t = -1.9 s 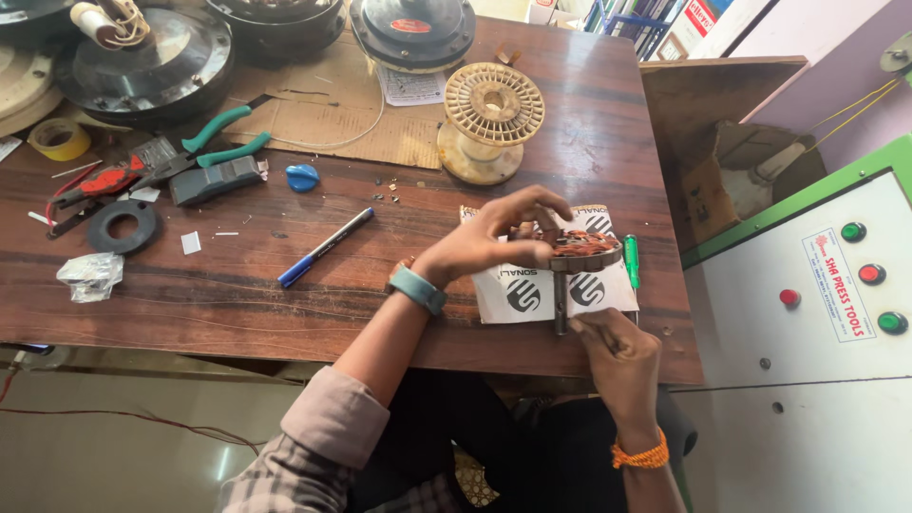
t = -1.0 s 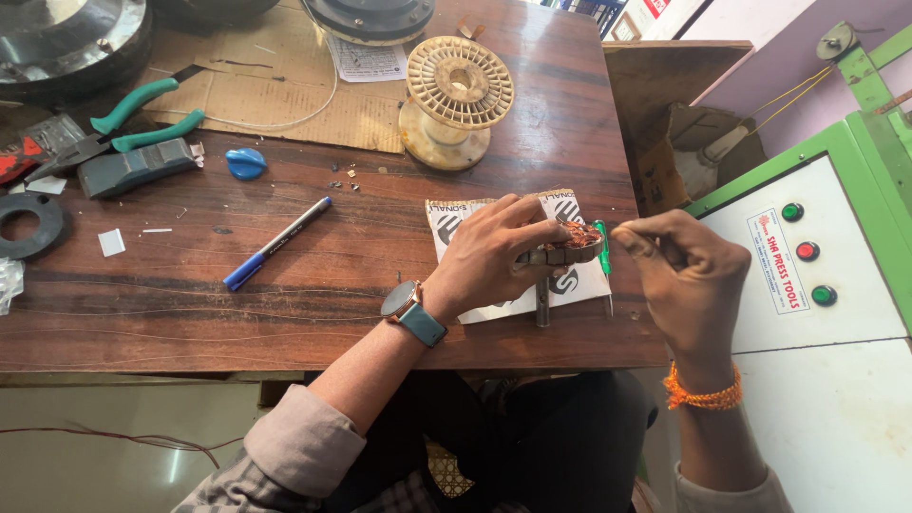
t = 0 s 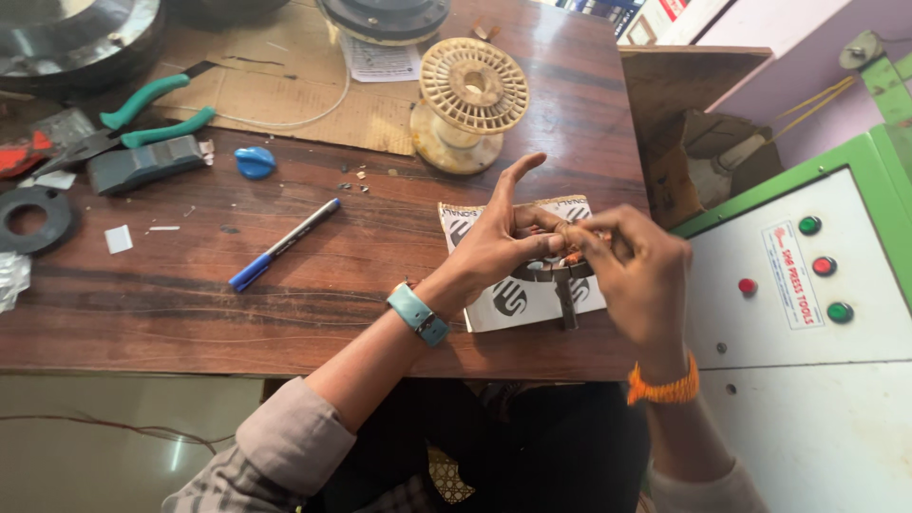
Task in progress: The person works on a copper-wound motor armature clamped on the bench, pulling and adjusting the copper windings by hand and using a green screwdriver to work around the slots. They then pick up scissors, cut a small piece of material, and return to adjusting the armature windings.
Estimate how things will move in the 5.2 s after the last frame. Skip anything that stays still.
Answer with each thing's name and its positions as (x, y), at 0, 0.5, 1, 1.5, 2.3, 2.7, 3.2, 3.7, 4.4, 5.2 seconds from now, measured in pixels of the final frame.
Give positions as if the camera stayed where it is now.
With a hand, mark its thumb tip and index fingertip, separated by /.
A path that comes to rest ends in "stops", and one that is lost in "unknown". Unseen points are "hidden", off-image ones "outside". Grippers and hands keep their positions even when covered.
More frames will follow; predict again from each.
left hand: (566, 243)/(540, 154) (549, 250)/(557, 150) (545, 257)/(554, 157) (576, 284)/(591, 244) (555, 287)/(577, 247) (555, 292)/(574, 246) (576, 235)/(542, 153) (583, 234)/(581, 218) (546, 239)/(562, 178) (580, 286)/(590, 248)
right hand: (576, 228)/(584, 226) (589, 282)/(592, 281) (544, 300)/(544, 296) (610, 320)/(606, 310) (641, 229)/(647, 227) (582, 207)/(585, 204) (579, 201)/(588, 199) (584, 206)/(596, 204) (539, 287)/(546, 285) (614, 319)/(616, 321)

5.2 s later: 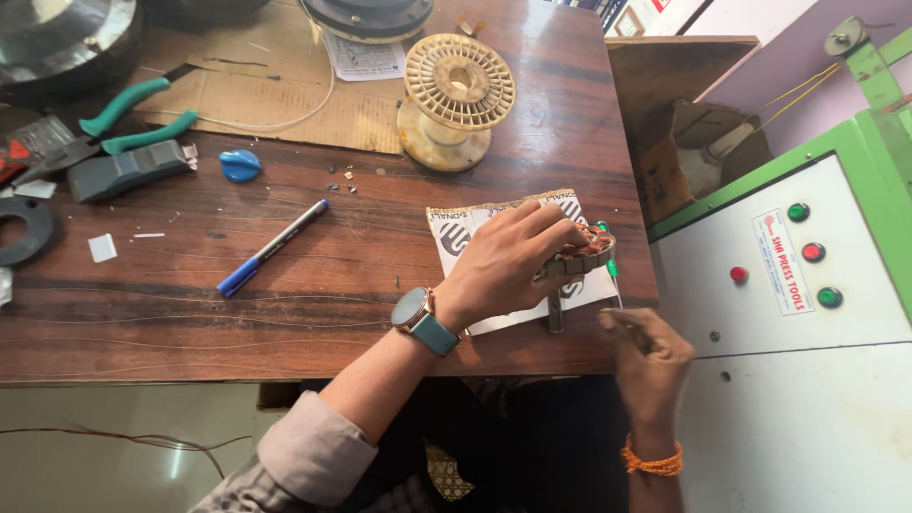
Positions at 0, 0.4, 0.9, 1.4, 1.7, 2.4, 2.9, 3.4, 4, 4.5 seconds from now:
left hand: (571, 280)/(580, 242) (561, 275)/(574, 242) (565, 275)/(574, 241) (567, 237)/(550, 182) (588, 235)/(547, 163) (551, 256)/(567, 160) (563, 245)/(588, 208) (580, 279)/(609, 234) (546, 274)/(544, 236) (555, 283)/(550, 229)
right hand: (607, 312)/(609, 313) (639, 257)/(646, 254) (616, 235)/(622, 232) (579, 195)/(582, 189) (578, 199)/(577, 192) (558, 284)/(563, 293) (575, 299)/(573, 304) (602, 301)/(604, 294) (606, 255)/(617, 252) (572, 226)/(581, 221)

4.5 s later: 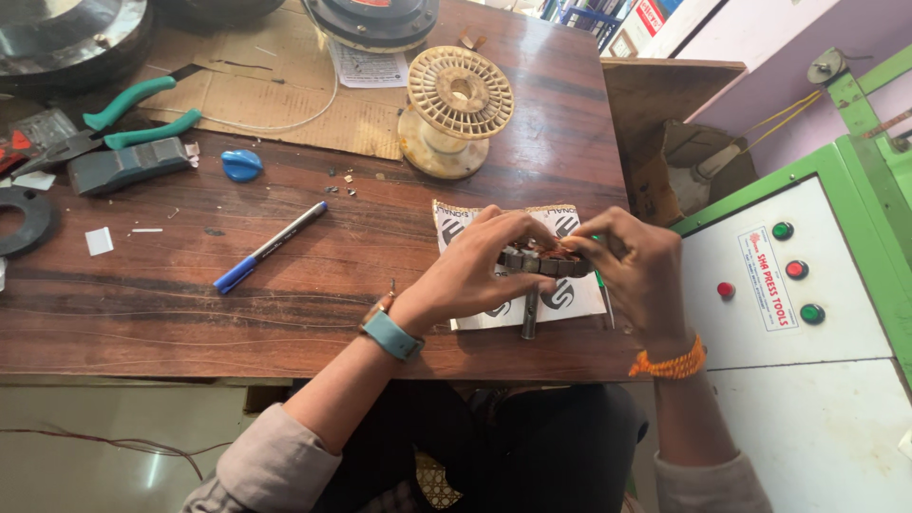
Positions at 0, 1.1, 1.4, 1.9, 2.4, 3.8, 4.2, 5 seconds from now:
left hand: (550, 292)/(546, 239) (531, 243)/(534, 147) (518, 243)/(530, 144) (515, 243)/(537, 153) (523, 241)/(546, 187) (548, 286)/(558, 249) (555, 259)/(549, 193) (533, 247)/(532, 154)
right hand: (567, 237)/(575, 232) (529, 275)/(540, 266) (561, 288)/(574, 273) (563, 285)/(551, 284) (521, 309)/(514, 302) (590, 245)/(589, 238) (568, 229)/(581, 221) (539, 281)/(555, 261)

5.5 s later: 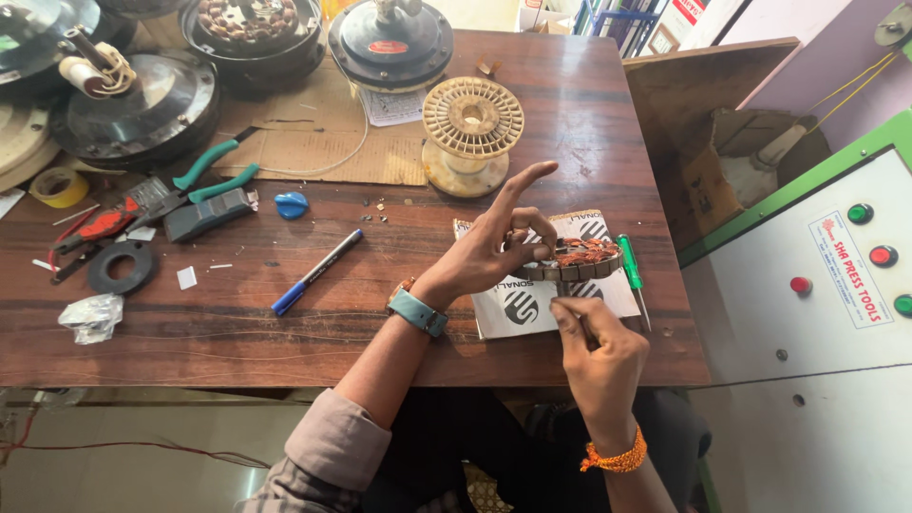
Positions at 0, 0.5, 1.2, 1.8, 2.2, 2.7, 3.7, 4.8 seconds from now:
left hand: (540, 253)/(547, 162) (565, 290)/(574, 208) (559, 295)/(581, 258) (607, 281)/(602, 258) (588, 263)/(585, 260) (569, 231)/(567, 235) (519, 261)/(521, 262) (570, 305)/(597, 259)
right hand: (558, 306)/(561, 298) (565, 332)/(568, 342) (687, 303)/(643, 293) (677, 228)/(649, 201) (690, 272)/(662, 252) (658, 364)/(632, 359) (525, 398)/(512, 401) (576, 427)/(560, 423)

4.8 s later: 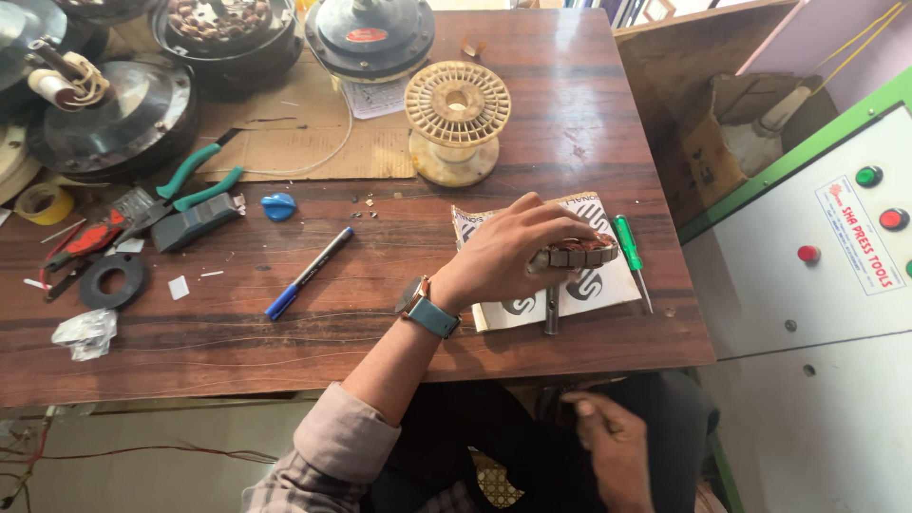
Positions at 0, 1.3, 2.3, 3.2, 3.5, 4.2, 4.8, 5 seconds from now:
copper-wound motor armature: (563, 254) (574, 251) (569, 254) (583, 264) (581, 264) (570, 256) stops
left hand: (569, 286)/(594, 238) (594, 266)/(602, 234) (580, 274)/(595, 236) (607, 241)/(547, 162) (594, 226)/(562, 158) (547, 255)/(546, 171) (549, 249)/(578, 211) (554, 246)/(588, 211)
right hand: (583, 406)/(567, 403) (627, 156)/(612, 129) (592, 169)/(560, 139) (581, 160)/(555, 133) (592, 156)/(573, 132) (686, 362)/(661, 350) (613, 393)/(595, 383) (596, 399)/(580, 390)

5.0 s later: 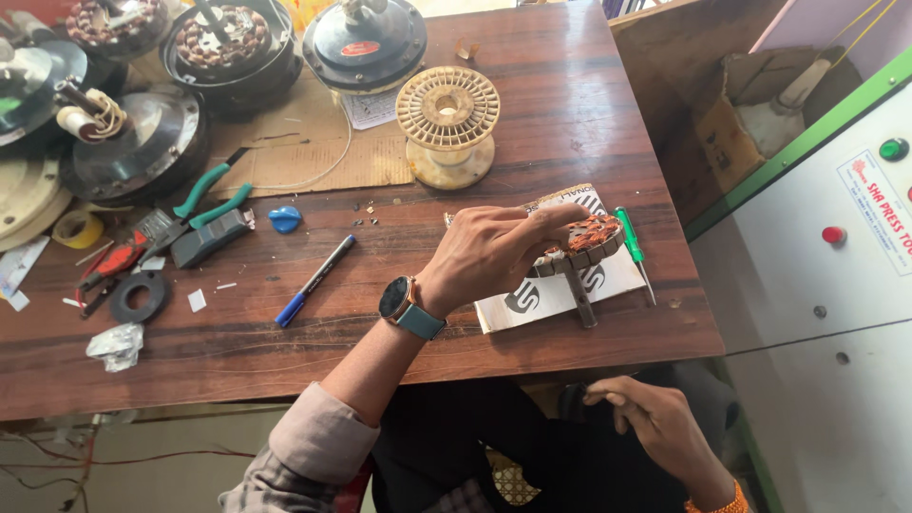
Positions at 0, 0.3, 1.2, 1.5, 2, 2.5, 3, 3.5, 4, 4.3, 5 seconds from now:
left hand: (551, 243)/(580, 207) (552, 240)/(581, 230) (559, 285)/(581, 240) (548, 282)/(571, 224) (560, 284)/(581, 245) (561, 283)/(583, 243) (566, 278)/(586, 242) (577, 287)/(580, 242) (568, 282)/(581, 242) (573, 282)/(587, 242) (558, 234)/(535, 171)
right hand: (609, 395)/(593, 387) (605, 407)/(588, 399) (664, 400)/(657, 374) (566, 315)/(563, 280) (681, 321)/(665, 326) (624, 187)/(623, 189) (657, 240)/(653, 239) (672, 360)/(661, 351) (627, 191)/(626, 181) (596, 183)/(595, 173) (549, 184)/(553, 179)

